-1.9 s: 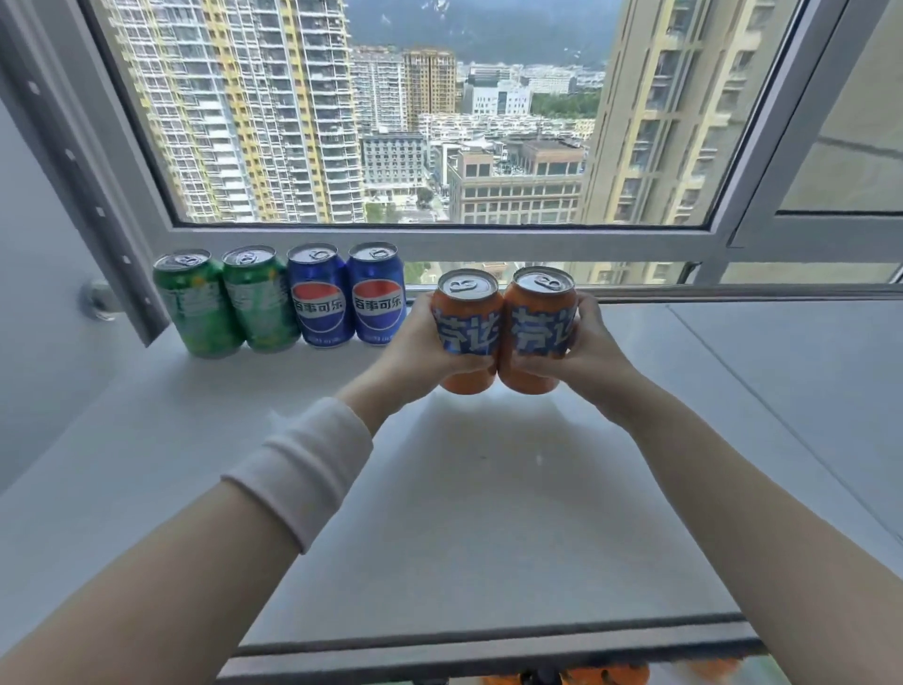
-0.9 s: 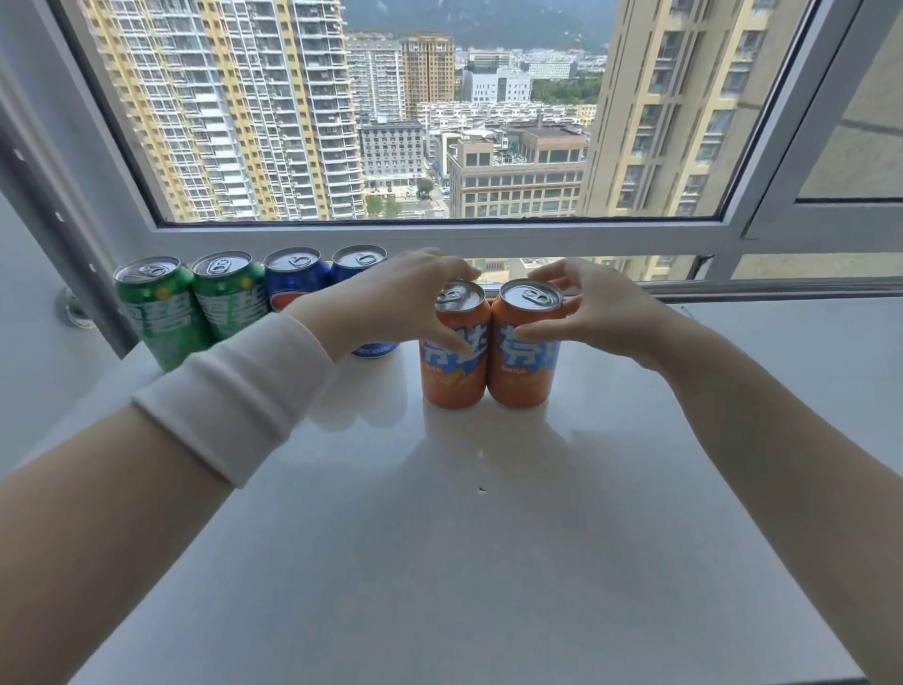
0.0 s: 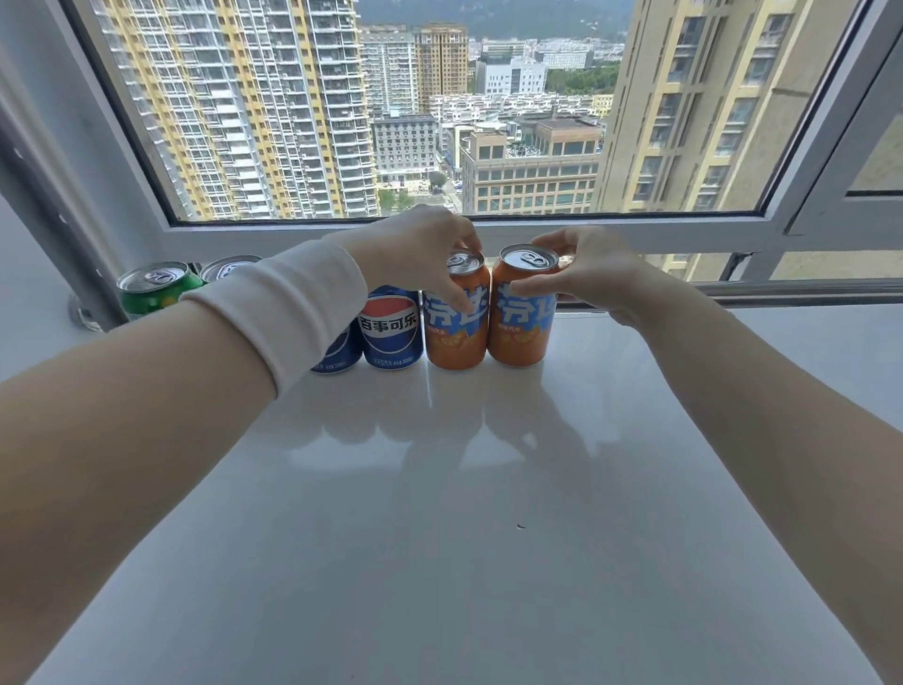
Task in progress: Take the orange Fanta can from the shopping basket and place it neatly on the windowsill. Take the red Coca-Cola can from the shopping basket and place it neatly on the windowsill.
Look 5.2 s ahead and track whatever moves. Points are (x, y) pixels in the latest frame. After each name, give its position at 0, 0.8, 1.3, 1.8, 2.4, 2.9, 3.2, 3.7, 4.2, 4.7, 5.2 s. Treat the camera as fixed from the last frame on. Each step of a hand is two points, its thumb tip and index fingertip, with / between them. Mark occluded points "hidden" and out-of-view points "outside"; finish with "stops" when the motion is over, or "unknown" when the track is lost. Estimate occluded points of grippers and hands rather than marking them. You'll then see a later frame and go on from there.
orange Fanta can: (457, 312) (455, 314) (466, 332) stops
left hand: (476, 307)/(480, 247) (469, 313)/(479, 246) (510, 319)/(495, 240) (632, 640)/(597, 513) outside outside outside outside outside outside outside
right hand: (507, 290)/(529, 245) (503, 291)/(525, 249) (555, 327)/(611, 252) (710, 657)/(741, 519) outside outside outside outside outside outside outside

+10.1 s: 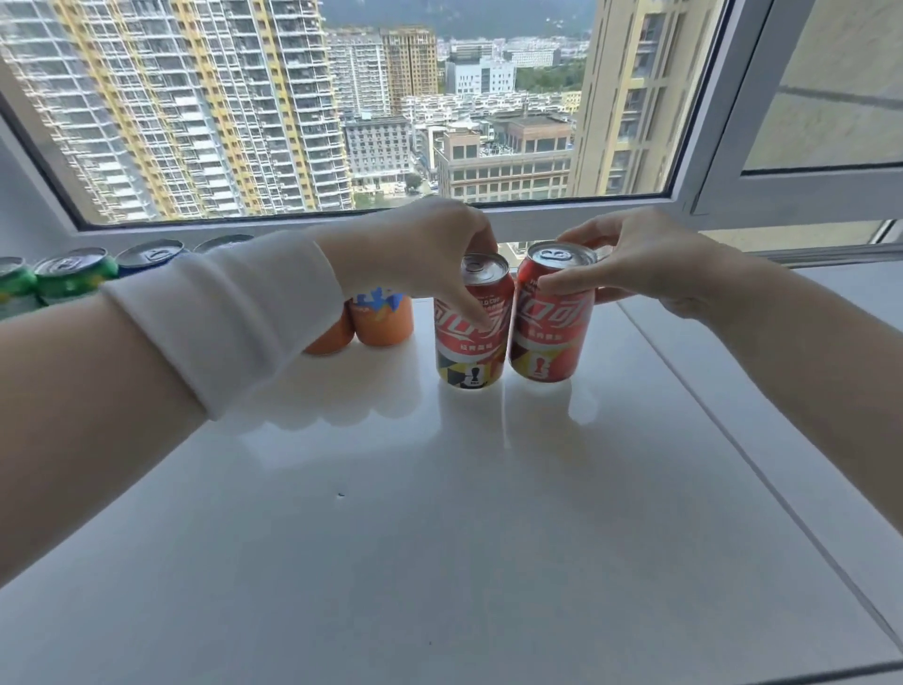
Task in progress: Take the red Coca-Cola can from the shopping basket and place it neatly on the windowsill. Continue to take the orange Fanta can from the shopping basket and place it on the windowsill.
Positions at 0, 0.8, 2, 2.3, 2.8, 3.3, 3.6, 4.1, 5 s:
red Coca-Cola can with black and yellow pattern: (473, 322) (441, 284) (442, 285) (442, 283) (444, 299) (444, 299) (444, 299) (444, 299) hidden
red Coca-Cola can: (552, 312) (506, 279) (507, 279) (506, 279) (503, 280) (503, 280) (503, 280) (503, 280) hidden
left hand: (495, 321)/(491, 254) (456, 278)/(455, 230) (467, 261)/(454, 225) (468, 259)/(452, 218) (491, 264)/(471, 193) (506, 381)/(460, 287) (493, 589)/(440, 440) outside outside
right hand: (538, 288)/(548, 248) (502, 256)/(493, 223) (493, 248)/(495, 224) (490, 253)/(500, 220) (521, 231)/(578, 176) (562, 370)/(618, 276) (590, 572)/(656, 430) outside outside

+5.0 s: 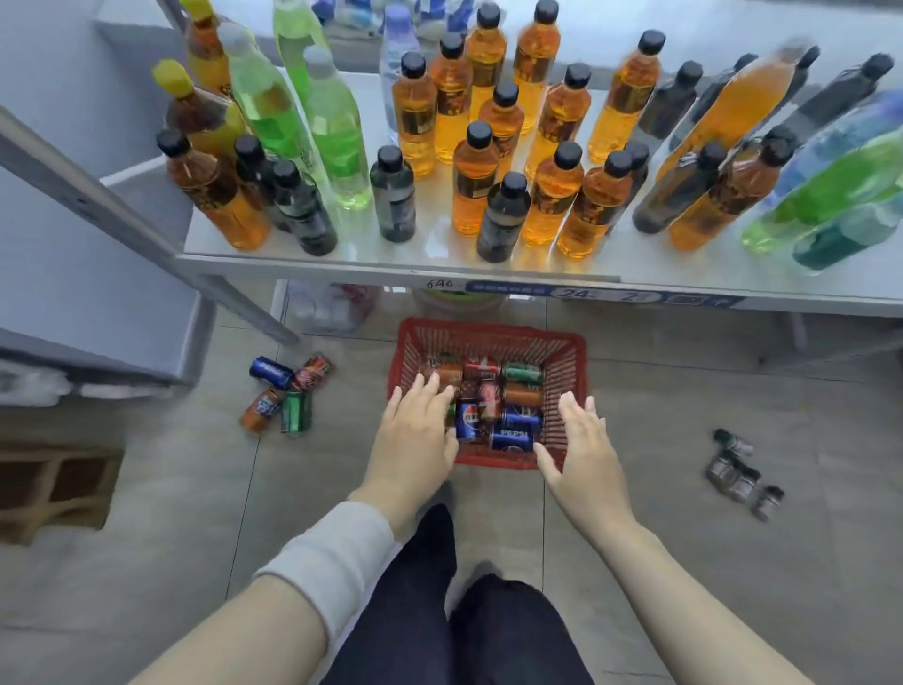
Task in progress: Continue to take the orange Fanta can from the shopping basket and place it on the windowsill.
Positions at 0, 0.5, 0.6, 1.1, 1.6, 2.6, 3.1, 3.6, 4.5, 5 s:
orange Fanta can: (446, 371) (446, 371) (446, 371) (446, 371) (453, 378) (518, 390) (520, 384) (506, 379) (525, 379) (612, 342)
orange Fanta can: hidden (445, 378) (445, 378) (445, 378) (445, 378) (445, 378) (464, 372) (459, 368) (496, 346) (731, 274)
left hand: (455, 414)/(452, 366) (453, 442)/(448, 411) (452, 438)/(449, 412) (447, 382)/(446, 349) (449, 390)/(448, 361) (473, 399)/(477, 376) (462, 385)/(438, 368) (463, 387)/(432, 370) (493, 408)/(481, 366) (568, 450)/(527, 328)
right hand: (535, 436)/(562, 386) (520, 437)/(540, 405) (516, 434)/(531, 407) (520, 399)/(523, 374) (477, 385)/(489, 370) (514, 392)/(517, 395) (516, 388)/(519, 388) (502, 382)/(504, 381) (527, 376)/(501, 389) (637, 355)/(567, 362)

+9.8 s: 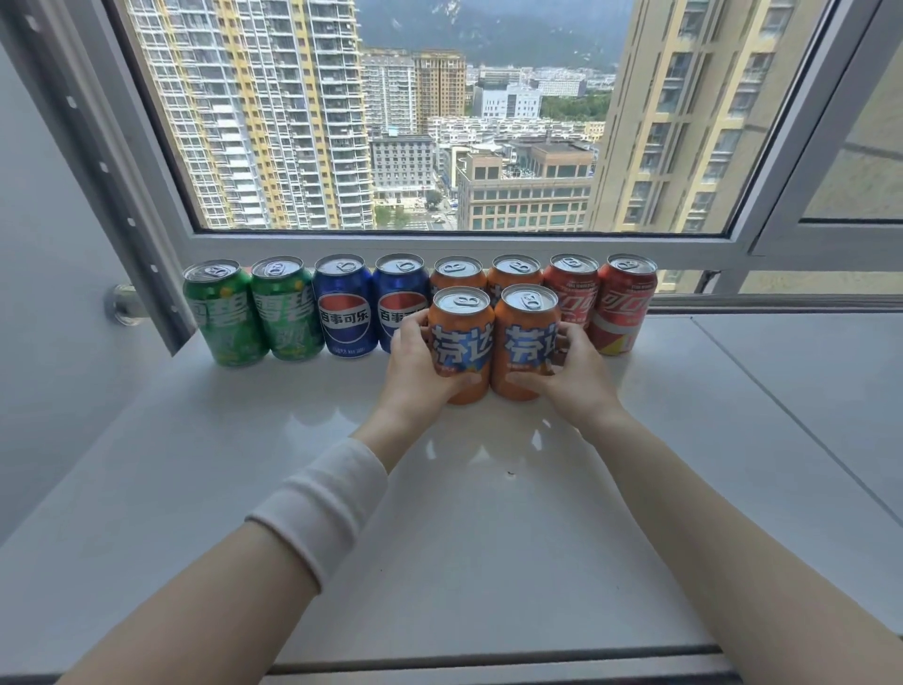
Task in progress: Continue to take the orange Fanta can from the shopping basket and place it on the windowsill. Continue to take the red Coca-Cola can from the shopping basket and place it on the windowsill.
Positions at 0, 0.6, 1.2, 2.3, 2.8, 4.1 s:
left hand: (478, 376)/(435, 311) (480, 368)/(435, 307) (474, 376)/(411, 321) outside outside outside
right hand: (506, 376)/(539, 325) (499, 371)/(542, 325) (509, 395)/(575, 336) outside outside outside

